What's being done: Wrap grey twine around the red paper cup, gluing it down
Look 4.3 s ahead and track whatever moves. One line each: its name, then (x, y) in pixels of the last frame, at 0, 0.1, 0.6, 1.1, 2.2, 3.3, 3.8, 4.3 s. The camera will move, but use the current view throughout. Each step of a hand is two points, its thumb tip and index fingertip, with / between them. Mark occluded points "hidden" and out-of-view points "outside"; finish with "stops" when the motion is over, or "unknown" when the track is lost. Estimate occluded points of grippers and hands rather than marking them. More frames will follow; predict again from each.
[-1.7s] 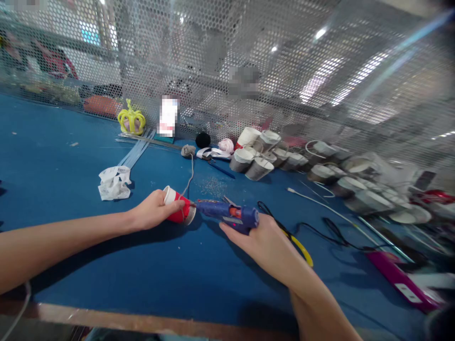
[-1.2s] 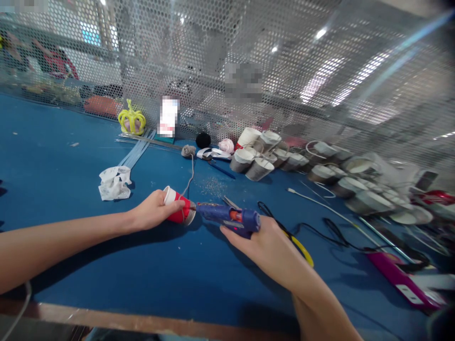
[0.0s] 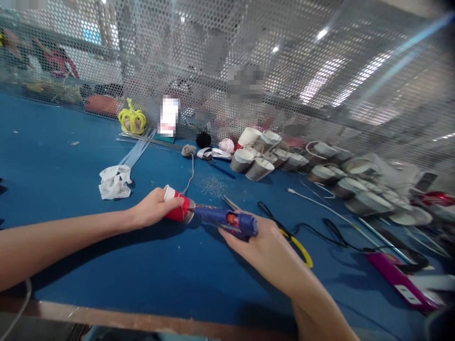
blue hot glue gun: (227, 220) (226, 225) (221, 228) (228, 214) (225, 210) (226, 224) (225, 225) (239, 202)
left hand: (186, 200)/(189, 213) (186, 200)/(188, 214) (185, 199)/(185, 213) (186, 202)/(180, 218) (185, 203)/(178, 219) (187, 199)/(190, 211) (185, 199)/(189, 210) (185, 200)/(174, 215)
right hand: (226, 228)/(227, 233) (226, 230)/(228, 238) (225, 232)/(229, 242) (226, 221)/(231, 229) (221, 217)/(228, 225) (225, 232)/(232, 241) (225, 231)/(226, 238) (229, 213)/(238, 225)

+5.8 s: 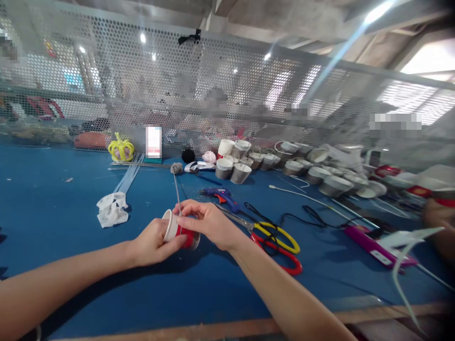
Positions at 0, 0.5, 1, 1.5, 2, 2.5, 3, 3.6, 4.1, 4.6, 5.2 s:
grey twine: (177, 193) (192, 191) (195, 192) (196, 190) (196, 191) (191, 198) (188, 200) (184, 202) (184, 202) (181, 202) (177, 200)
left hand: (185, 238)/(179, 250) (186, 222)/(180, 236) (185, 225)/(176, 238) (184, 218)/(178, 230) (184, 220)/(176, 233) (187, 230)/(179, 245) (188, 235)/(179, 251) (186, 238)/(172, 255) (186, 238)/(172, 254) (185, 230)/(180, 247) (182, 214)/(181, 225)
right hand: (180, 220)/(183, 222) (195, 203)/(197, 206) (196, 201)/(199, 205) (200, 199)/(202, 204) (198, 200)/(202, 205) (194, 202)/(198, 207) (191, 208)/(194, 213) (189, 213)/(192, 217) (188, 215)/(191, 218) stops

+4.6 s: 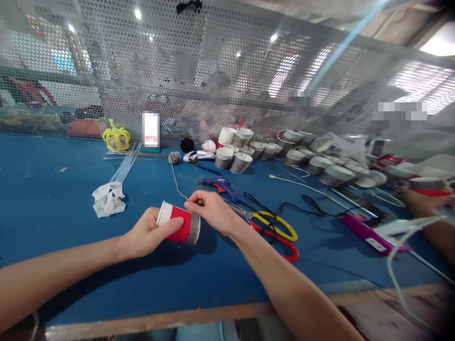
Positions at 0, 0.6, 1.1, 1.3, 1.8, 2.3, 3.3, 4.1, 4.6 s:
red paper cup: (180, 224) (175, 221) (174, 202) (176, 200) (172, 198) (172, 205) (168, 197) stops
blue hot glue gun: (221, 186) (221, 186) (221, 186) (221, 186) (221, 186) (221, 186) (210, 183) (206, 207) (206, 208)
grey twine: (180, 191) (176, 189) (175, 178) stops
left hand: (183, 219)/(178, 236) (180, 203)/(179, 214) (177, 198)/(183, 204) (181, 205)/(190, 205) (177, 192)/(181, 198) (178, 198)/(177, 209) (171, 194)/(172, 203) (170, 190)/(174, 202) (169, 190)/(173, 201)
right hand: (185, 205)/(187, 208) (184, 203)/(186, 207) (195, 185)/(194, 196) (193, 190)/(195, 202) (193, 188)/(184, 188) (193, 186)/(177, 191) (204, 191)/(203, 196) (205, 213)/(207, 214) (206, 213)/(209, 217)

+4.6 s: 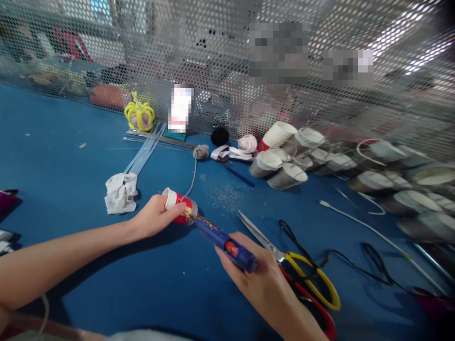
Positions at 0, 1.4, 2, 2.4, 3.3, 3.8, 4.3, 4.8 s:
blue hot glue gun: (226, 244) (228, 244) (224, 247) (232, 242) (232, 236) (233, 243) (231, 232) (233, 242)
right hand: (225, 250)/(227, 259) (227, 249)/(231, 259) (228, 254)/(230, 263) (228, 246)/(232, 257) (228, 242)/(231, 250) (228, 248)/(232, 256) (226, 239)/(230, 245) (227, 250)/(232, 256)

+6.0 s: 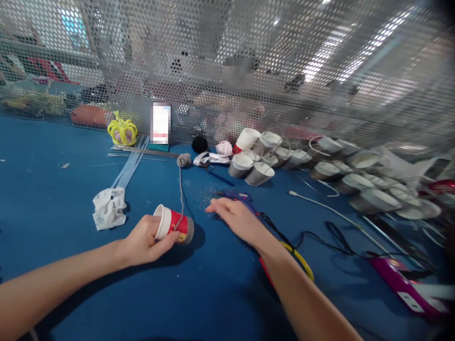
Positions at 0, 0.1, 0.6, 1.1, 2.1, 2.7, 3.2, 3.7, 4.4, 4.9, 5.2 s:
red paper cup: (174, 225) (176, 229) (177, 234) (175, 234) (177, 235) (177, 234) (169, 221) (168, 219) (170, 217) (174, 224) (178, 227)
grey twine: (181, 193) (181, 193) (183, 195) (193, 191) (189, 198) (186, 196) (179, 188) stops
left hand: (177, 234)/(170, 246) (179, 242)/(175, 252) (180, 239)/(170, 253) (181, 227)/(180, 235) (181, 233)/(181, 242) (180, 232)/(175, 245) (173, 209)/(175, 216) (172, 207)/(177, 211) (175, 213)/(181, 216) (181, 212)/(185, 218) (186, 222)/(186, 229)
right hand: (212, 201)/(210, 214) (193, 206)/(183, 225) (181, 219)/(184, 224) (195, 204)/(196, 210) (188, 210)/(192, 218) (186, 215)/(189, 222) (192, 209)/(189, 215) (182, 225)/(184, 224) (185, 224)/(189, 227) (193, 232)/(198, 236) (199, 225)/(188, 219)

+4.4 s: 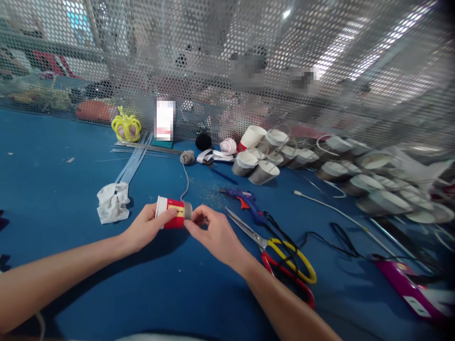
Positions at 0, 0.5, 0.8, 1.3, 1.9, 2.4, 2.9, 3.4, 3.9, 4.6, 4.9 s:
red paper cup: (173, 213) (177, 220) (181, 223) (181, 229) (179, 220) (177, 218) (175, 213) stops
blue hot glue gun: (244, 199) (244, 199) (244, 199) (244, 199) (243, 197) (231, 208) (222, 229) (221, 232) (219, 238) stops
left hand: (178, 209)/(185, 212) (185, 208)/(189, 214) (189, 218)/(190, 226) (188, 224)/(182, 234) (188, 216)/(182, 227) (182, 214)/(173, 228) (181, 211)/(184, 221) stops
right hand: (188, 220)/(192, 223) (196, 229)/(201, 233) (203, 221)/(191, 215) (202, 222)/(184, 214) (246, 202)/(248, 199) (222, 221)/(221, 219) (216, 241)/(217, 243) (217, 242)/(220, 247) (219, 243)/(221, 251) stops

